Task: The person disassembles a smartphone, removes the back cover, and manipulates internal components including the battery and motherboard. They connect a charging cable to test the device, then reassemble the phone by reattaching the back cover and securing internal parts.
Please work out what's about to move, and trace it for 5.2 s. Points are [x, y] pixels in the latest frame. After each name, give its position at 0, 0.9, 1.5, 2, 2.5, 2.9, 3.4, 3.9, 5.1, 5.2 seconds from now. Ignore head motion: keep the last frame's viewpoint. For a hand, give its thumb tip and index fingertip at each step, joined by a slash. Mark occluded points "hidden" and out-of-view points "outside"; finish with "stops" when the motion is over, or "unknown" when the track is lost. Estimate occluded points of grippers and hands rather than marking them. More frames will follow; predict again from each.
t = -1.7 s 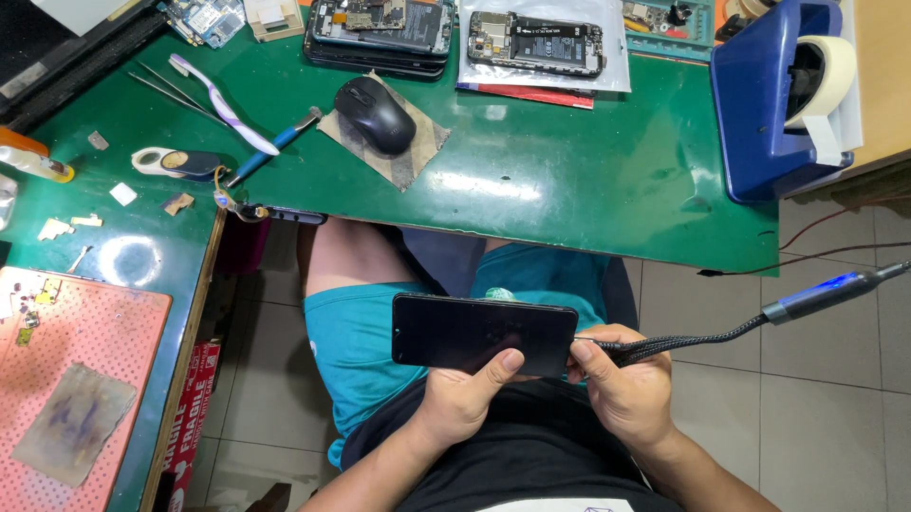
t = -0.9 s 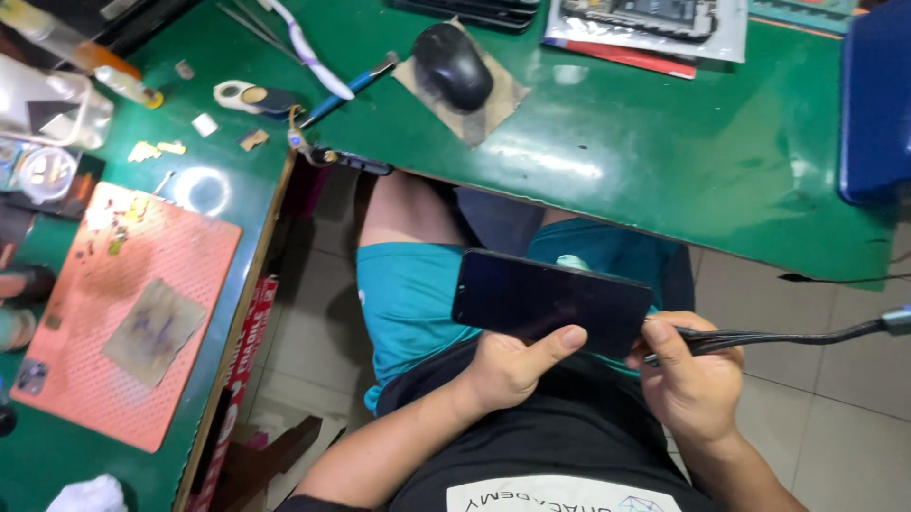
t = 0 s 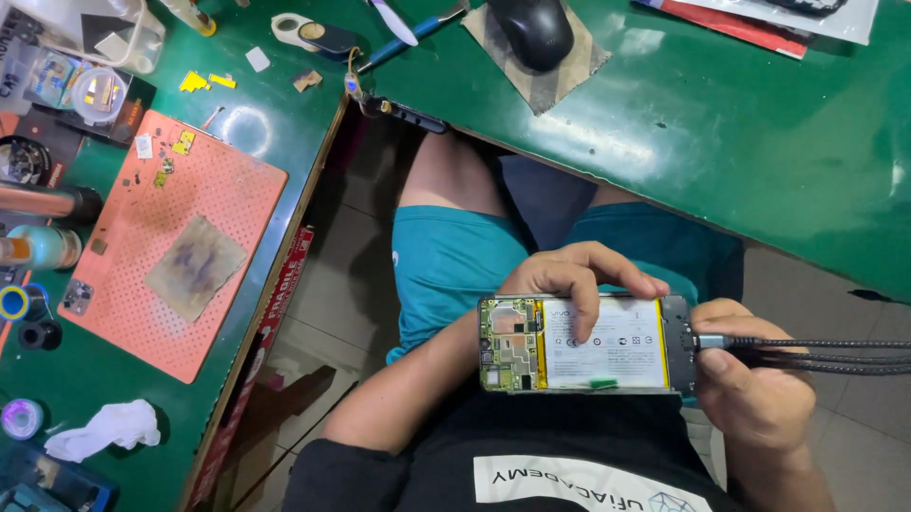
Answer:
smartphone with white battery: [587, 344] [579, 339] [612, 283] [614, 286] [494, 226] [571, 243] [573, 293] [588, 287] [656, 203] [652, 202]
black braided charging cable: [847, 356] [896, 357] outside outside outside hidden hidden hidden hidden hidden
left hand: [602, 337]/[580, 339] [575, 322]/[584, 330] [637, 330]/[542, 336] [624, 311]/[540, 342] [518, 255]/[451, 305] [561, 252]/[539, 167] [533, 280]/[617, 287] [572, 301]/[620, 288] [630, 267]/[608, 178] [634, 263]/[623, 187]
right hand: [712, 359]/[705, 332] [701, 362]/[690, 335] [730, 342]/[709, 342] [723, 341]/[711, 335] outside outside [577, 389]/[625, 379] [581, 365]/[633, 369] [657, 277]/[640, 259] [655, 275]/[650, 244]

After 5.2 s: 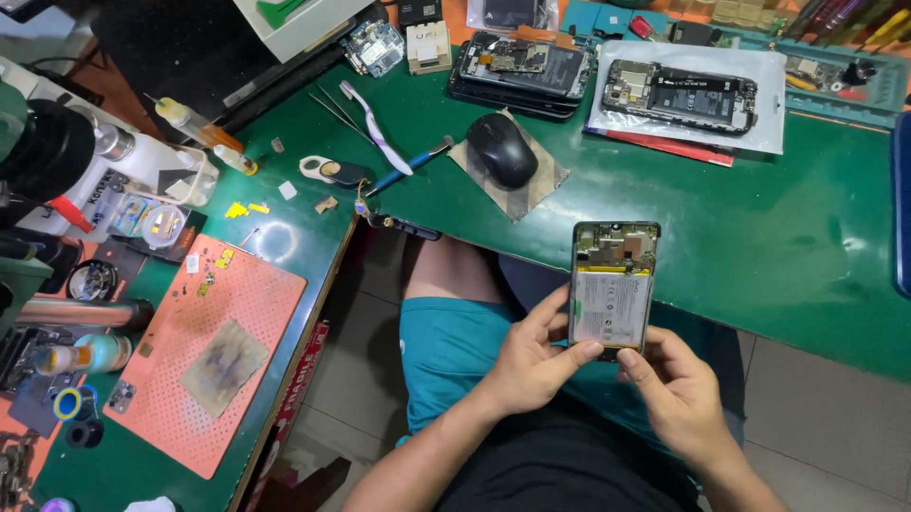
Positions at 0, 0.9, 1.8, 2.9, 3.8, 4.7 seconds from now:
smartphone with white battery: [612, 292] [609, 315] [614, 324] [636, 343] [597, 367] [590, 376]
left hand: [599, 347]/[584, 280] [616, 382]/[605, 318] [605, 389]/[605, 332] [606, 383]/[595, 313] [601, 369]/[600, 361] [595, 373]/[594, 370]
right hand: [626, 356]/[621, 327] [641, 338]/[653, 355] [605, 364]/[642, 382] [694, 315]/[681, 280] [638, 360]/[639, 349] [631, 357]/[626, 346]

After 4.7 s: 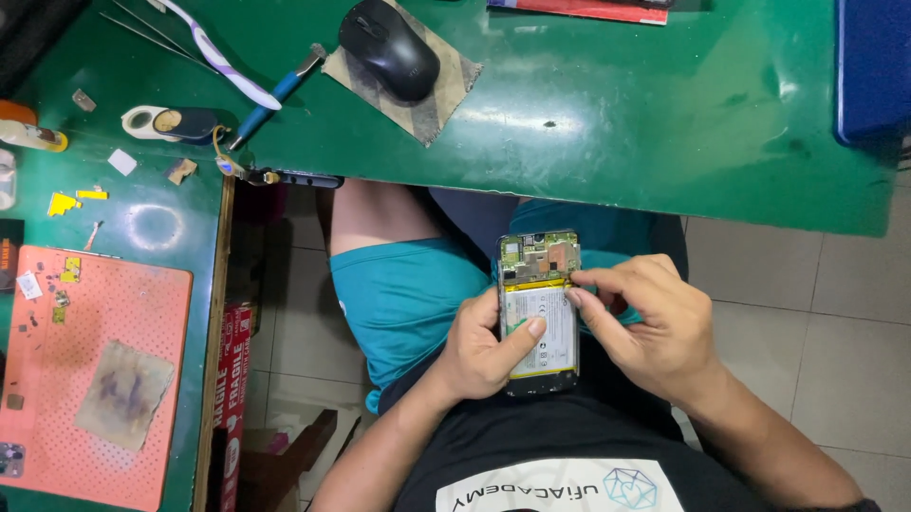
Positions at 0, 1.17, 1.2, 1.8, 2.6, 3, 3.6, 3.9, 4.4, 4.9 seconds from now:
smartphone with white battery: [539, 313] [544, 317] [544, 316] [553, 271] [613, 143] [604, 140] stops
left hand: [543, 315]/[542, 311] [517, 303]/[543, 312] [516, 301]/[544, 311] [528, 321]/[541, 277] [538, 303]/[555, 276] [567, 93]/[593, 46] outside outside outside outside
right hand: [579, 288]/[572, 278] [593, 294]/[602, 261] [594, 293]/[604, 258] [548, 338]/[584, 238] [605, 200]/[653, 108] [654, 122]/[670, 11] outside outside outside outside

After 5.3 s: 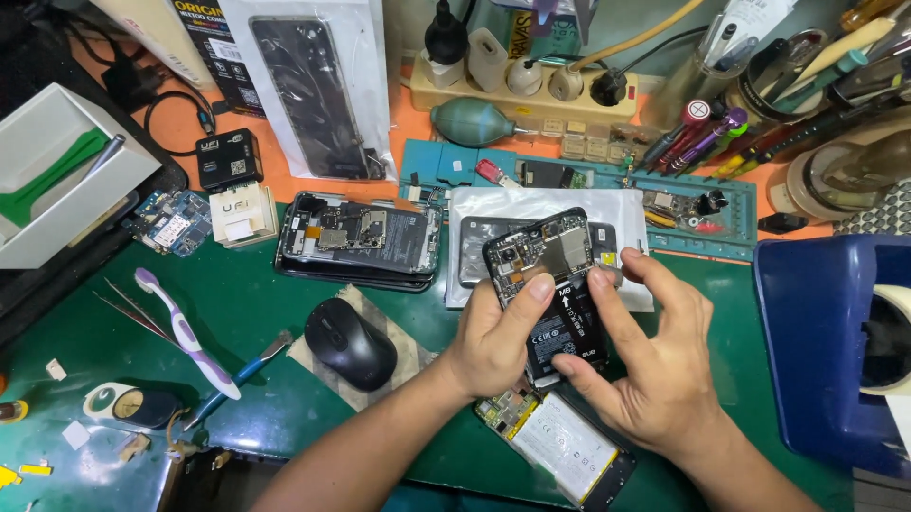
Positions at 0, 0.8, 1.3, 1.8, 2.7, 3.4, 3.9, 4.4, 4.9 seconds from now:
smartphone with black battery: [551, 299] [534, 294] [536, 295] [546, 299] [545, 301] [555, 342] [538, 339] stops
left hand: [550, 283]/[586, 267] [461, 266]/[593, 261] [476, 279]/[553, 206] [502, 304]/[566, 216] [476, 276]/[561, 215] [524, 338]/[519, 178] [544, 308]/[505, 174] [570, 325]/[524, 179] [578, 325]/[527, 183]
right hand: [558, 358]/[597, 277] [612, 355]/[633, 326] [550, 374]/[605, 280] [544, 377]/[578, 286] [550, 375]/[589, 281] [564, 409]/[582, 317] [588, 362]/[559, 328] [578, 350]/[565, 341] [582, 348]/[571, 344]

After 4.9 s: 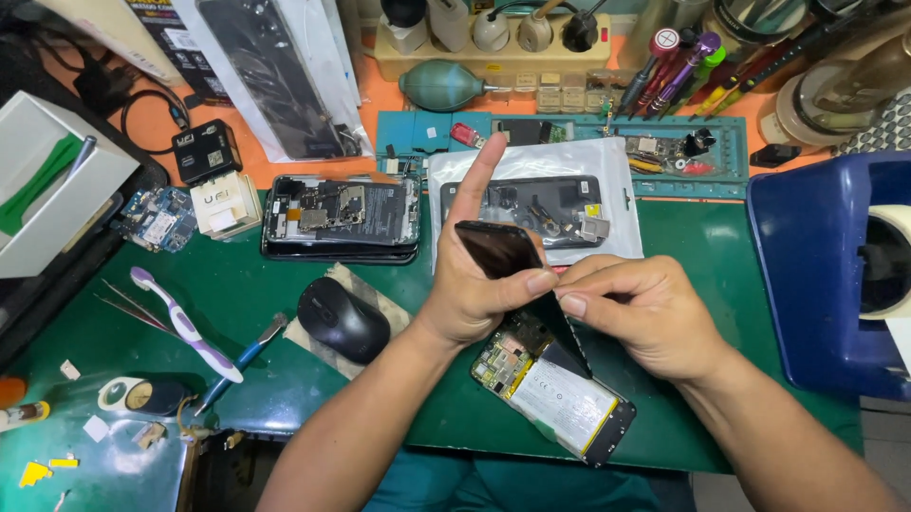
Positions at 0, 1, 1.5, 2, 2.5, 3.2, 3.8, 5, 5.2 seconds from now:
left hand: [549, 277]/[492, 138] [517, 273]/[473, 152] stops
right hand: [566, 305]/[556, 301] [574, 286]/[585, 308] [575, 284]/[593, 312] [577, 286]/[588, 308] [580, 286]/[583, 304] [581, 286]/[574, 294] stops

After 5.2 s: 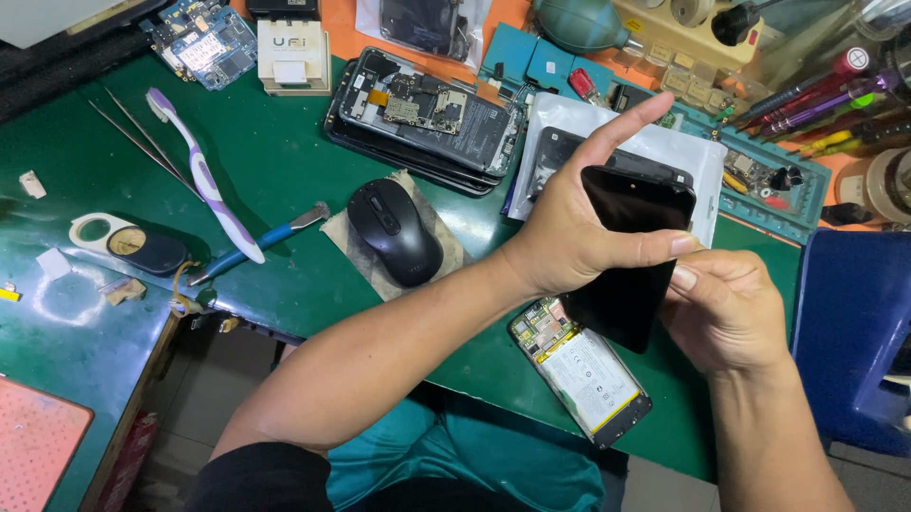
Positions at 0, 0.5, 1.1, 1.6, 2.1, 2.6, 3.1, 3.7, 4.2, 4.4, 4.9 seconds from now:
smartphone with black battery: [631, 259] [631, 259] [630, 247] [656, 213] [677, 207] [670, 224] [643, 236] [665, 281] [674, 302] [666, 291] [671, 296]
left hand: [684, 239]/[668, 99] [684, 237]/[669, 100] [686, 218]/[658, 85] [618, 123]/[635, 76] [639, 168]/[657, 118] [643, 169]/[673, 131] [580, 142]/[734, 181] [644, 188]/[738, 239] [690, 234]/[733, 273] [651, 199]/[735, 247] [663, 216]/[732, 261]
right hand: [677, 276]/[665, 279] [676, 277]/[665, 277] [678, 256]/[651, 256] [682, 251]/[679, 227] [719, 250]/[720, 228] [671, 280]/[690, 257] [751, 443]/[726, 393] [696, 412]/[726, 394] [739, 412]/[738, 388] [743, 419]/[744, 391] [738, 409]/[752, 386]

